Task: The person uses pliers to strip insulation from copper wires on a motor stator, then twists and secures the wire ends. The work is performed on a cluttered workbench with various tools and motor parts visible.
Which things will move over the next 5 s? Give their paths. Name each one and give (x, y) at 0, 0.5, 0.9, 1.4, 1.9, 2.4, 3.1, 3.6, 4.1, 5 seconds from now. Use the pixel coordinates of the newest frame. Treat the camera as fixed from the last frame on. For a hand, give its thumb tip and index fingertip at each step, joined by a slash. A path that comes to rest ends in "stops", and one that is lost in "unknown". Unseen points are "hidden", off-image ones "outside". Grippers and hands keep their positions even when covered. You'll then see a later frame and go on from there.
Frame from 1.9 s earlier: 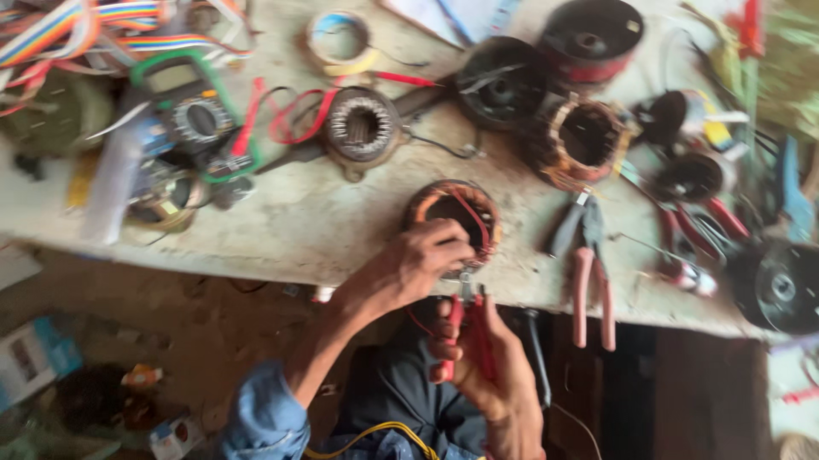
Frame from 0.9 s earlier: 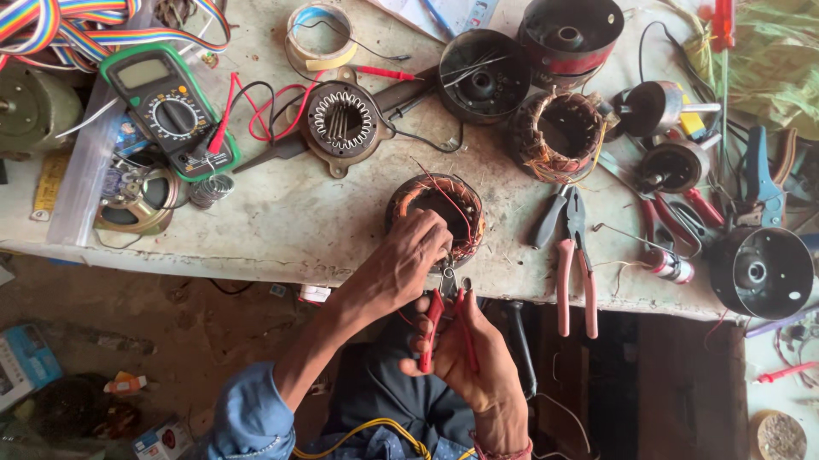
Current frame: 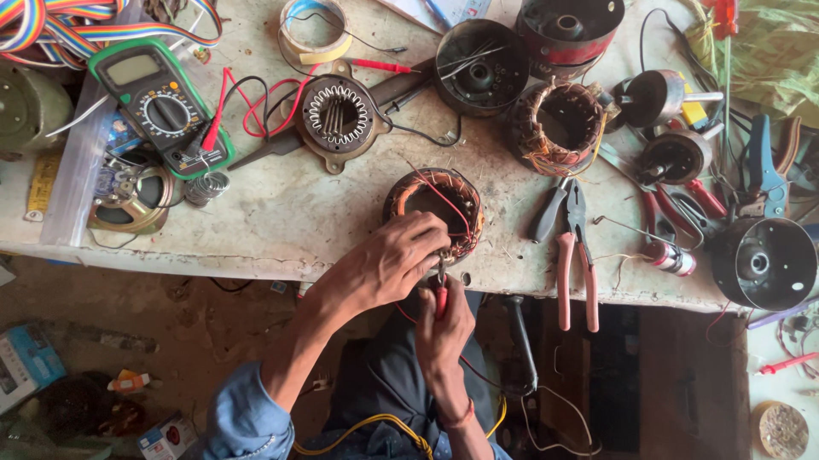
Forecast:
red-handled wire cutters: (442, 294) (444, 296) (509, 315) (435, 303) (439, 304) (469, 291) (441, 307) (443, 304) (441, 293) (583, 245)
left hand: (434, 261)/(445, 242) (438, 258)/(438, 249) (438, 258)/(444, 247) (440, 251)/(444, 238) (439, 250)/(442, 237) (443, 254)/(444, 240) (441, 246)/(440, 242) (437, 247)/(442, 239) (435, 249)/(441, 239) (440, 222)/(443, 223)
right hand: (427, 288)/(439, 279) (467, 286)/(430, 302) (484, 302)/(481, 301) (466, 290)/(416, 296) (465, 285)/(421, 299) (493, 291)/(450, 298) (471, 296)/(416, 303) (471, 279)/(416, 284) (434, 289)/(421, 296) (564, 239)/(602, 236)

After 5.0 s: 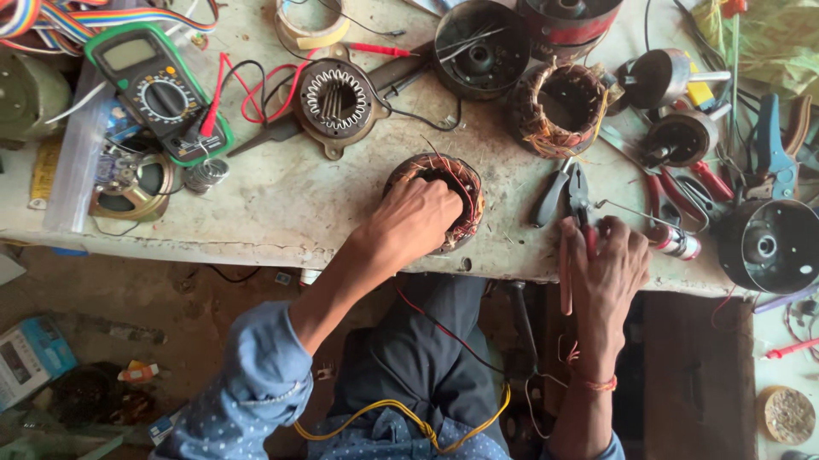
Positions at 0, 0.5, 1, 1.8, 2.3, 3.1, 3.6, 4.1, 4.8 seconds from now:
pink-handled pliers: (578, 212) (578, 212) (578, 212) (578, 212) (578, 212) (578, 212) (578, 212) (578, 212) (572, 231)
left hand: (442, 210)/(445, 212) (447, 206)/(451, 204) (420, 246)/(438, 229) (432, 247)/(441, 229) (433, 257)/(440, 229) (439, 251)/(447, 225) (453, 249)/(443, 232) (448, 253)/(445, 226) (399, 243)/(400, 227)
right hand: (567, 226)/(606, 223) (538, 265)/(558, 243) (442, 250)/(450, 241) (448, 251)/(458, 244) (451, 249)/(466, 240) (477, 236)/(471, 235) (563, 262)/(595, 249) (559, 263)/(592, 249) (576, 259)/(606, 221)

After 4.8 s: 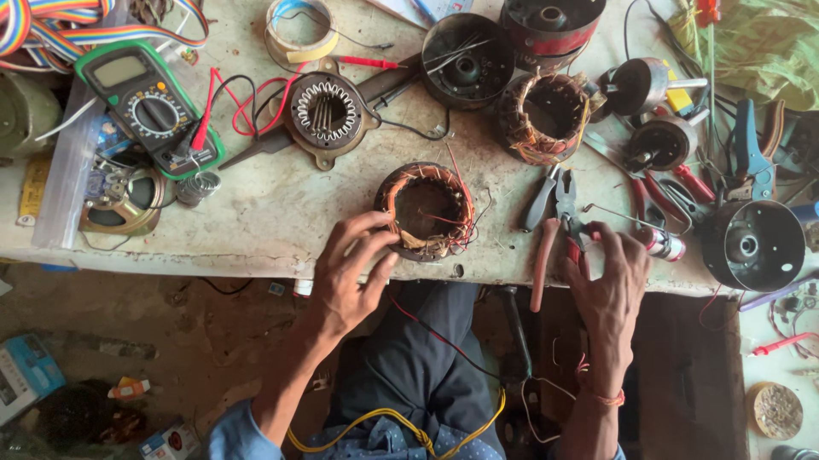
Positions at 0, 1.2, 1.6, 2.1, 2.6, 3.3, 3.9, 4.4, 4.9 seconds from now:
red-handled wire cutters: (577, 243) (444, 302) (441, 300) (433, 303) (430, 313) (443, 309) (427, 308) (423, 299) (438, 289)
left hand: (392, 251)/(392, 235) (421, 261)/(430, 242) (427, 262)/(441, 242) (427, 262)/(441, 239) (425, 261)/(439, 235) (422, 263)/(426, 254) (406, 263)/(424, 256) (409, 261)/(425, 257) (423, 269)/(423, 259)
right hand: (567, 262)/(594, 224) (469, 293)/(422, 288) (468, 296)/(423, 294) (461, 296)/(422, 287) (454, 302)/(414, 299) (464, 296)/(423, 305) (453, 300)/(419, 307) (445, 295)/(419, 303) (447, 300)/(447, 322)

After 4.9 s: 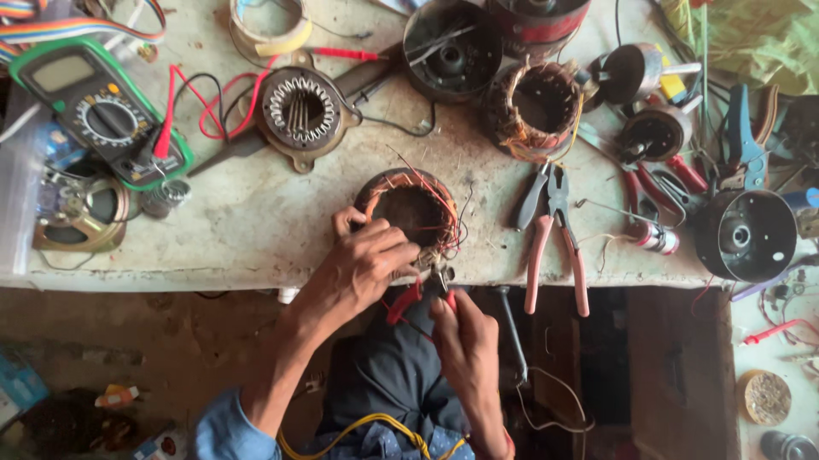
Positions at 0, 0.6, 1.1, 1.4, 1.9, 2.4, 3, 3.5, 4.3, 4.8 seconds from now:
red-handled wire cutters: (429, 291) (422, 307) (396, 296) (394, 293) (400, 292) (416, 302) (418, 300) (414, 294) (422, 341) (471, 349)
left hand: (413, 269)/(413, 259) (413, 270)/(414, 254) (379, 268)/(402, 250) (381, 268)/(402, 250) (386, 261)/(405, 253) (391, 269)/(410, 249) (394, 262)/(412, 253) (401, 268)/(409, 255) (427, 293)/(431, 264) (319, 316)/(328, 305)
right hand: (438, 299)/(439, 321) (450, 290)/(438, 319) (429, 285)/(412, 313) (422, 286)/(408, 315) (419, 289)/(411, 302) (452, 303)/(427, 311) (446, 288)/(430, 306) (430, 286)/(431, 298) (432, 347)/(442, 369) (476, 358)/(480, 365)

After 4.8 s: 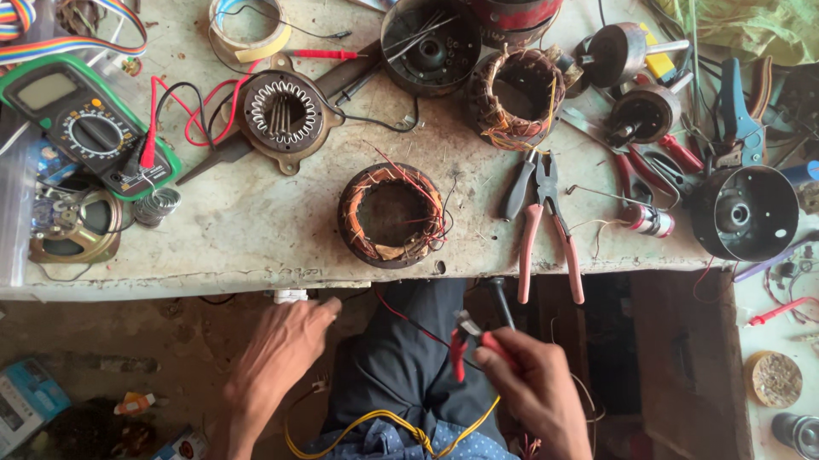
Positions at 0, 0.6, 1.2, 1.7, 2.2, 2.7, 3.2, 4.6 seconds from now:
red-handled wire cutters: (471, 342) (547, 191) stops
left hand: (322, 316)/(331, 306) (411, 253)/(414, 230) (407, 260)/(414, 232) (408, 259)/(413, 231) (391, 257)/(400, 241) (383, 253)/(404, 236) (395, 253)/(409, 235) (399, 255)/(414, 228)
right hand: (477, 351)/(482, 358) (525, 210)/(559, 172) (427, 249)/(432, 256) (421, 276)/(422, 269) (408, 272)/(418, 269) (412, 264)/(417, 256) (452, 241)/(455, 241) (431, 287)/(441, 281)

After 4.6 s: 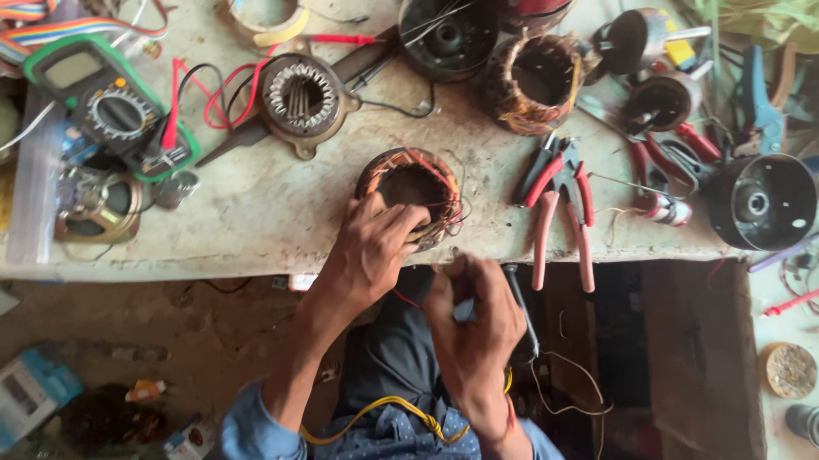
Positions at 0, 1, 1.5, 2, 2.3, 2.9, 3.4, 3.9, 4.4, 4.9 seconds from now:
thin red lead wire: hidden hidden hidden hidden hidden (440, 244) (454, 278) (447, 291) (432, 307) (435, 329)
small tan insulation sleeve: hidden hidden hidden hidden hidden (408, 250) (416, 298) (407, 316) (437, 352) (346, 372)
left hand: (411, 243)/(427, 215) (423, 238)/(428, 217) (427, 224)/(425, 213) (425, 224)/(418, 221) (418, 248)/(413, 239) (410, 273)/(416, 252) (403, 302)/(408, 288) (394, 313)/(394, 300) (431, 357)/(425, 340) (384, 357)/(373, 349)
right hand: (444, 274)/(455, 267) (458, 231)/(453, 233) (455, 246)/(444, 250) (450, 255)/(440, 256) (452, 265)/(443, 263) (451, 280)/(458, 276) (447, 300)/(454, 301) (445, 314)/(438, 319) (426, 323)/(421, 328) (425, 341)/(425, 344)

